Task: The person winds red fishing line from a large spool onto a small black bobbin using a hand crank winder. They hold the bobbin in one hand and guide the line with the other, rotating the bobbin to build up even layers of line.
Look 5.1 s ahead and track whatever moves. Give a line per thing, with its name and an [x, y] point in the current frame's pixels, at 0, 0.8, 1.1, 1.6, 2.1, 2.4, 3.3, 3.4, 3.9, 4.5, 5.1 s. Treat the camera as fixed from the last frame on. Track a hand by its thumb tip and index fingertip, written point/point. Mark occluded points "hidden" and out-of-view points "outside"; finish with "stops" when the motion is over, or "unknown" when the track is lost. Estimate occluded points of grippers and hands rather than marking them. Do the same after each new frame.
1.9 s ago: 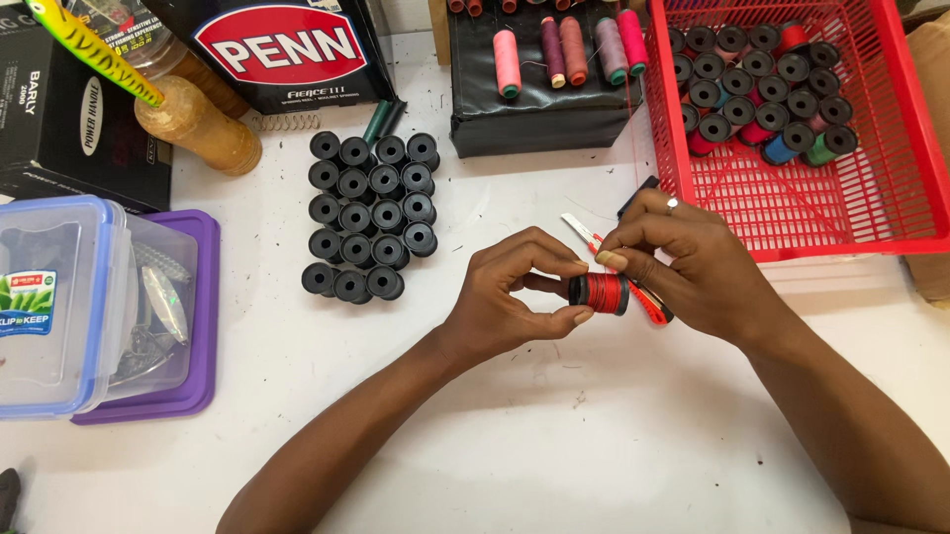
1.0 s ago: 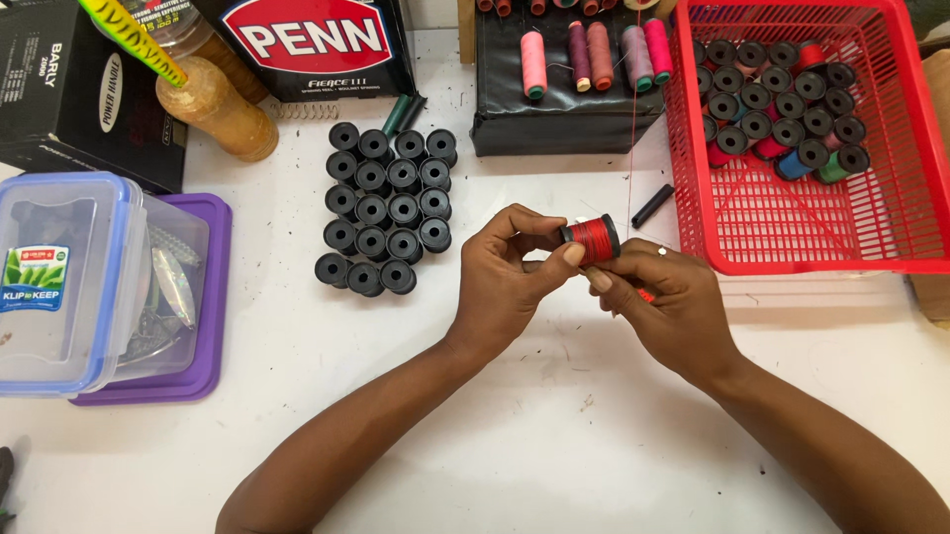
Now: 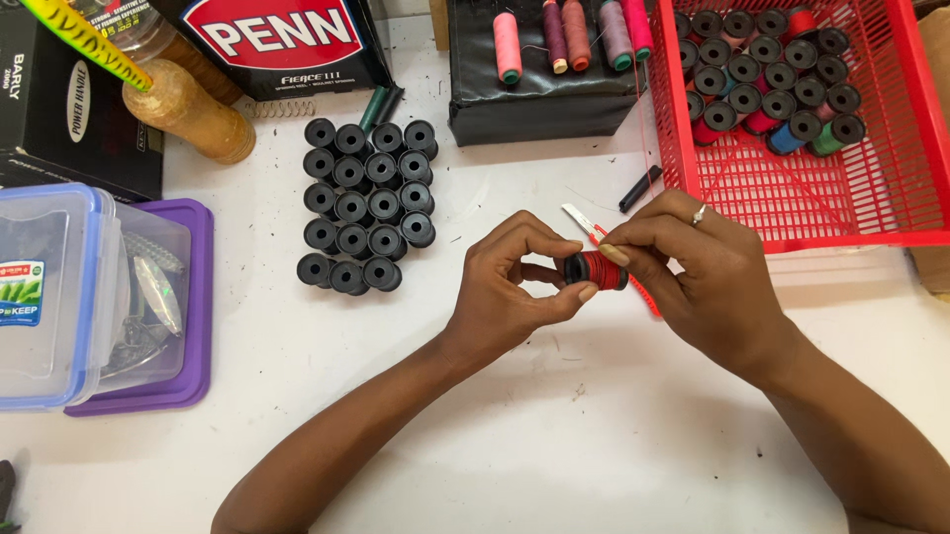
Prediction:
small black bobbin wound with red line: [598, 270] [567, 227] [564, 222] [586, 251] [598, 277] [600, 279] [599, 278] [594, 270] [561, 222] [587, 261] [585, 252]
left hand: [590, 288]/[581, 252] [550, 230]/[540, 212] [550, 225]/[539, 212] [578, 258]/[560, 242] [583, 283]/[568, 260] [586, 289]/[571, 262] [587, 289]/[575, 259] [582, 281]/[569, 248] [543, 218]/[538, 214] [584, 261]/[567, 247] [566, 243]/[560, 237]
right hand: [611, 246]/[613, 242] [574, 262]/[564, 266] [577, 276]/[567, 275] [612, 245]/[613, 246] [599, 239]/[593, 242] [613, 234]/[608, 238] [601, 232]/[592, 239] [593, 237]/[586, 248] [570, 266]/[563, 262] [601, 244]/[599, 249] [591, 234]/[584, 245]

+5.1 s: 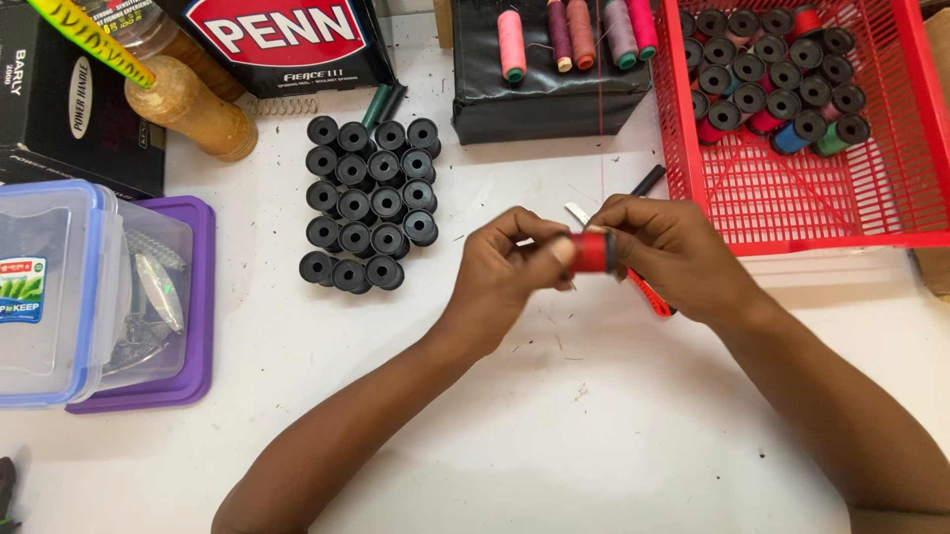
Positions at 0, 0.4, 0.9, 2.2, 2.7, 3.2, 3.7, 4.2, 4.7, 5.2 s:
small black bobbin wound with red line: [589, 252] [561, 220] [575, 234] [574, 219] [589, 238] [602, 264] [608, 270] [609, 273] [610, 281] [595, 266]
left hand: [570, 243]/[564, 237] [540, 205]/[543, 218] [563, 232]/[551, 225] [561, 234]/[546, 199] [580, 260]/[567, 220] [595, 286]/[587, 246] [597, 294]/[594, 256] [597, 297]/[593, 260] [598, 306]/[593, 264] [585, 291]/[574, 242]
right hand: [595, 234]/[587, 245] [569, 257]/[562, 256] [605, 259]/[599, 260] [575, 271]/[568, 267] [614, 259]/[621, 262] [617, 247]/[616, 244] [613, 254]/[615, 248] [618, 250]/[616, 244] [614, 257]/[609, 256] [593, 228]/[589, 241]

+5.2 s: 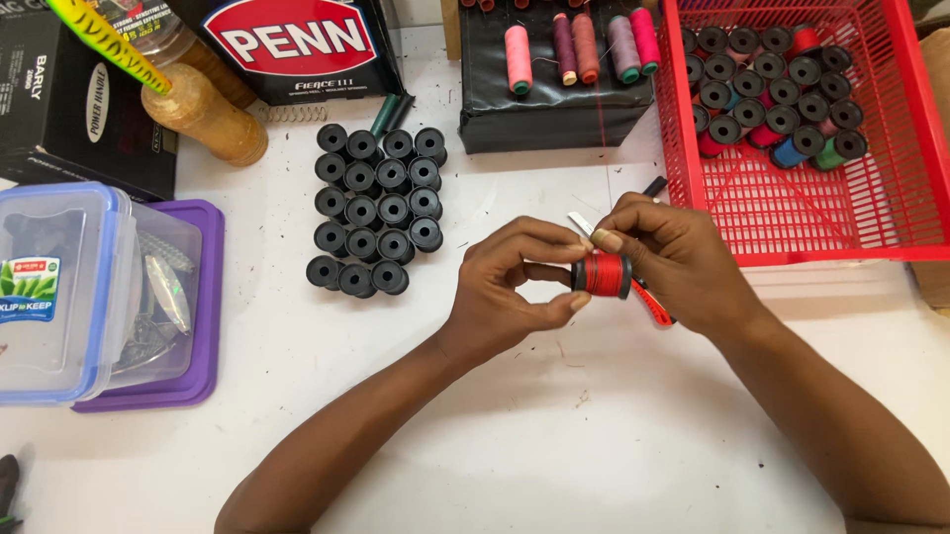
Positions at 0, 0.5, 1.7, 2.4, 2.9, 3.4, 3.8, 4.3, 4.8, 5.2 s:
small black bobbin wound with red line: [601, 274] [563, 221] [575, 247] [561, 233] [566, 233] [569, 241] [575, 244] [577, 251] [558, 232] [562, 232]
left hand: [591, 299]/[580, 250] [555, 233]/[541, 205] [568, 262]/[558, 224] [551, 246]/[539, 211] [556, 247]/[542, 212] [558, 252]/[546, 216] [563, 257]/[553, 220] [561, 261]/[554, 223] [540, 236]/[535, 210] [550, 239]/[539, 213]
right hand: [599, 237]/[595, 250] [571, 250]/[565, 252] [581, 208]/[578, 209] [562, 245]/[554, 250] [567, 274]/[560, 268] [584, 233]/[583, 235] [580, 206]/[577, 210] [569, 220]/[562, 224] [563, 264]/[559, 267] [573, 278]/[564, 273]

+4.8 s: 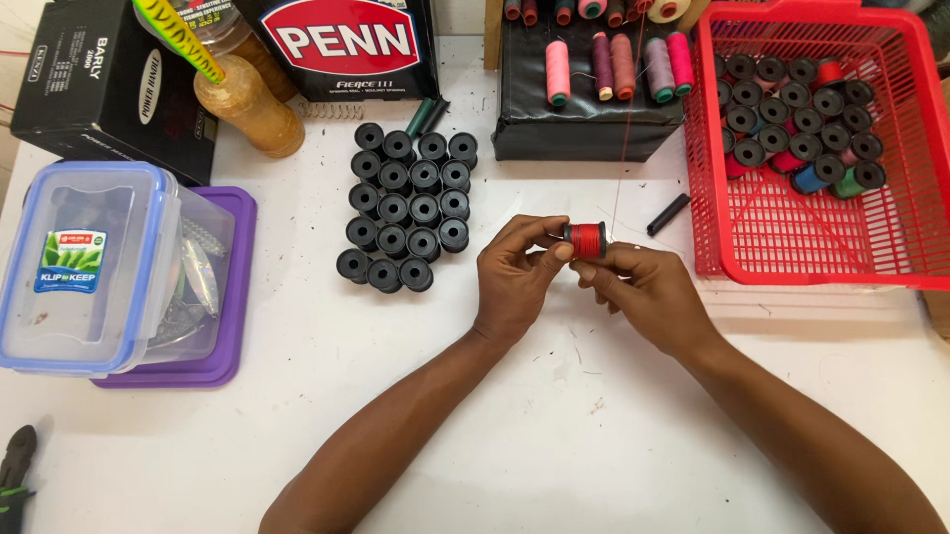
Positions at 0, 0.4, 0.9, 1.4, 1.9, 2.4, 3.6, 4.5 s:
small black bobbin wound with red line: [585, 240] [589, 240] [601, 254] [612, 265] [593, 244] [598, 249] [613, 270] [599, 249]
left hand: [567, 244]/[563, 218] [577, 246]/[567, 222] [592, 263]/[581, 228] [599, 275]/[594, 235] [579, 252]/[571, 220] [588, 259]/[577, 226] [597, 276]/[595, 240] [588, 258]/[579, 226]
right hand: [586, 273]/[581, 275] [597, 286]/[588, 281] [618, 226]/[617, 229] [600, 233]/[592, 237] [590, 268]/[582, 268] [603, 295]/[591, 286] [605, 240]/[595, 243] [594, 297]/[584, 294]

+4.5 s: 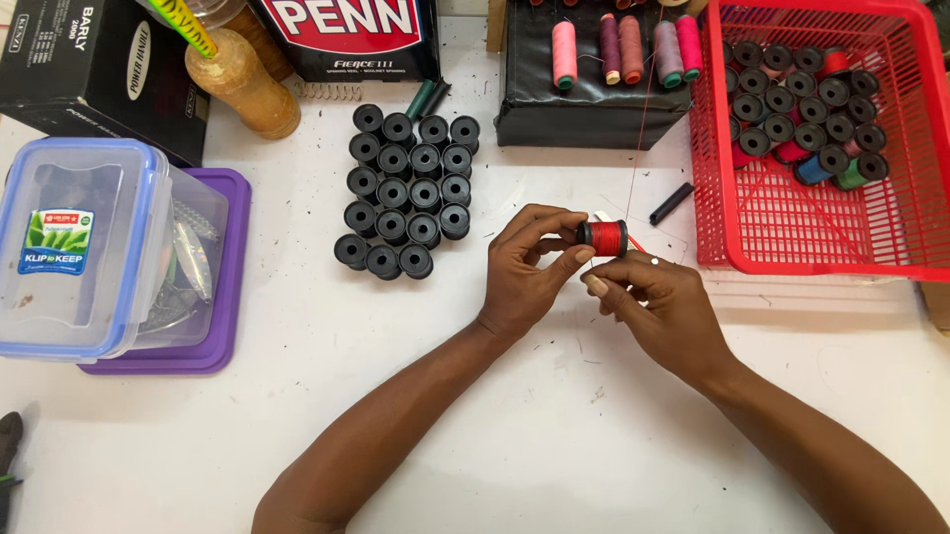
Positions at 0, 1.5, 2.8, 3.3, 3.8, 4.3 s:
small black bobbin wound with red line: [604, 237] [602, 238] [614, 253] [604, 244] [608, 245] [615, 258]
left hand: [592, 246]/[583, 214] [589, 248]/[581, 213] [600, 264]/[597, 226] [590, 254]/[582, 218] [595, 256]/[588, 220] [602, 267]/[599, 231]
right hand: [597, 285]/[587, 283] [592, 251]/[583, 247] [616, 212]/[612, 213] [593, 259]/[580, 253] [618, 286]/[612, 284] [622, 202]/[615, 207]

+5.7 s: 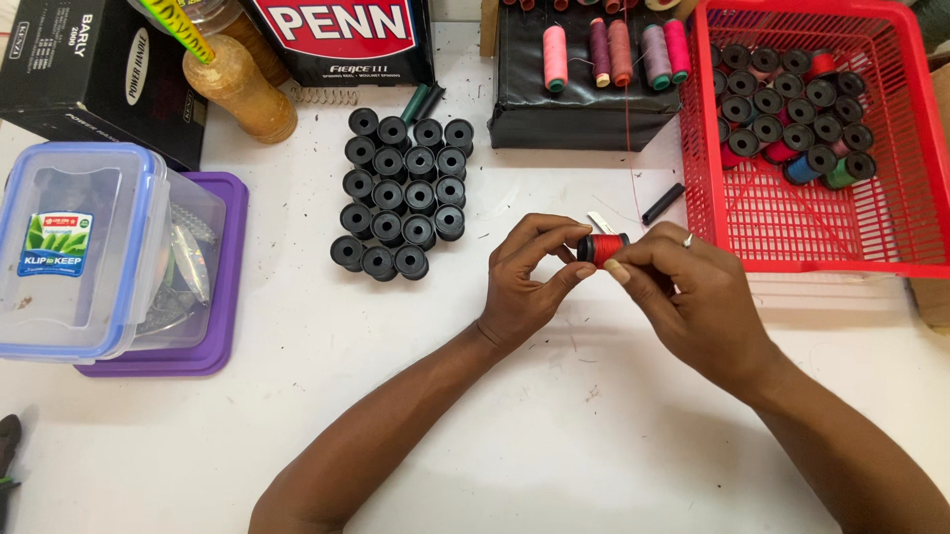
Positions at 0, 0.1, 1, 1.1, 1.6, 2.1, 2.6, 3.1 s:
right hand: [616, 262]/[610, 264] [612, 250]/[609, 252] [583, 255]/[577, 252] [578, 262]/[571, 265] [594, 297]/[584, 297] [616, 230]/[612, 228] [584, 232]/[578, 239] [585, 288]/[576, 288]

